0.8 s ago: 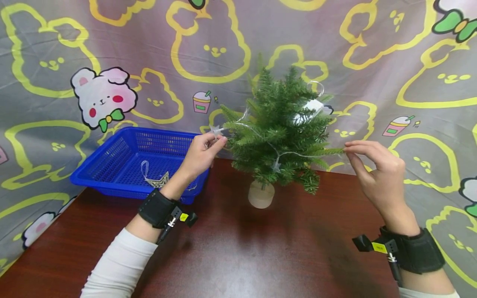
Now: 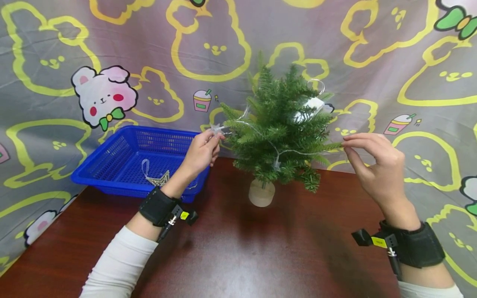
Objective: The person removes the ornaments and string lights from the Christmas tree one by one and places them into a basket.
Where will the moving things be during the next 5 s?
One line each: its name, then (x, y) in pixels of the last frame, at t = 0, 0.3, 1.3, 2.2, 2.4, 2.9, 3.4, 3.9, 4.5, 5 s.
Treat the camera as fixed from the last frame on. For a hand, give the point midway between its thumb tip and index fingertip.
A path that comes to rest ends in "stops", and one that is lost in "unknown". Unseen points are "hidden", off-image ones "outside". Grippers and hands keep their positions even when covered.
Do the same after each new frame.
star string lights with battery box: (265, 137) (265, 137) (266, 138) (266, 136) (266, 136) (264, 137) (266, 138) (270, 137) (273, 135) (274, 133)
left hand: (221, 136) (219, 136) (216, 140) (223, 138) (228, 142) (225, 139) (215, 126) (210, 127) (198, 114) (192, 118)
right hand: (345, 143) (336, 150) (258, 185) (281, 189) (286, 190) (297, 192) (302, 191) (307, 191) (312, 191) (313, 190)

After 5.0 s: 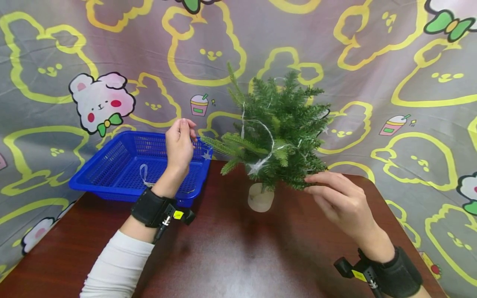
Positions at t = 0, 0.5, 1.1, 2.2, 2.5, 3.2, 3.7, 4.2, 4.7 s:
star string lights with battery box: (271, 136) (268, 128) (266, 127) (266, 128) (266, 128) (268, 129) (268, 133) (269, 137) (270, 138)
left hand: (189, 122) (206, 132) (210, 148) (211, 152) (211, 148) (216, 145) (218, 145) (210, 148) (214, 144)
right hand: (309, 191) (314, 188) (320, 182) (320, 175) (319, 164) (316, 156) (332, 152) (343, 145) (345, 143)

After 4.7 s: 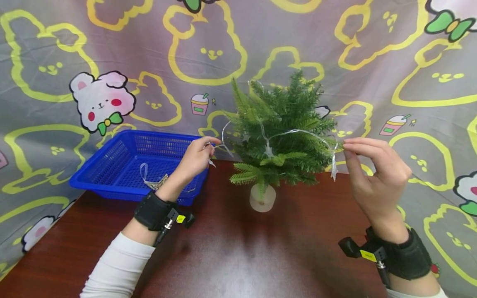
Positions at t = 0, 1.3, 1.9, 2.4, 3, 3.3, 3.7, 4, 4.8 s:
star string lights with battery box: (271, 137) (275, 139) (276, 138) (277, 138) (277, 137) (281, 137) (282, 136) (279, 134) (276, 134)
left hand: (215, 143) (224, 145) (214, 132) (215, 130) (211, 122) (208, 124) (207, 128) (212, 135) (217, 129)
right hand: (346, 143) (356, 137) (360, 136) (342, 155) (303, 162) (313, 161) (325, 156) (331, 151) (334, 148)

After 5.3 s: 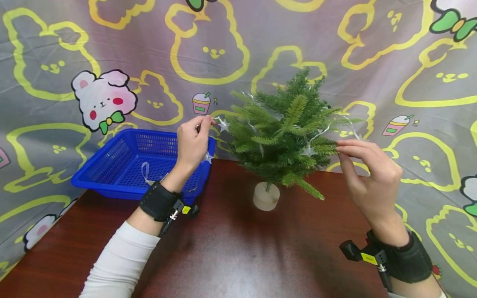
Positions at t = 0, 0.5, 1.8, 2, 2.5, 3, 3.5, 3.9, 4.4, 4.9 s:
star string lights with battery box: (276, 132) (272, 132) (267, 135) (266, 135) (267, 135) (268, 135) (269, 137) (271, 138) stops
left hand: (211, 119) (208, 118) (205, 130) (208, 126) (214, 128) (210, 136) (211, 135) (220, 137) (217, 140) (219, 143)
right hand: (339, 147) (342, 145) (348, 150) (335, 162) (300, 189) (311, 186) (321, 182) (326, 178) (331, 173) (333, 171)

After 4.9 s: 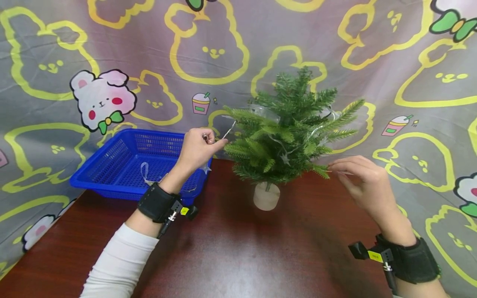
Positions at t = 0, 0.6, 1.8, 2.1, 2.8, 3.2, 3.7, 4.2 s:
star string lights with battery box: (273, 137) (274, 138) (276, 138) (277, 137) (271, 125) stops
left hand: (219, 144) (225, 137) (223, 132) (222, 132) (223, 135) (208, 131) stops
right hand: (333, 171) (317, 181) (289, 181) (293, 183) (305, 182) (307, 180) (311, 177) (313, 177)

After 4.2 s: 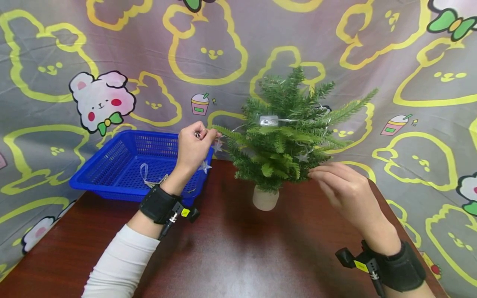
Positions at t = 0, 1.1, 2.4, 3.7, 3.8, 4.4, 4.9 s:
left hand: (207, 135) (226, 134) (227, 135) (219, 137) (218, 138) (222, 130) (219, 135)
right hand: (311, 177) (315, 173) (285, 198) (275, 201) (277, 201) (290, 199) (302, 195)

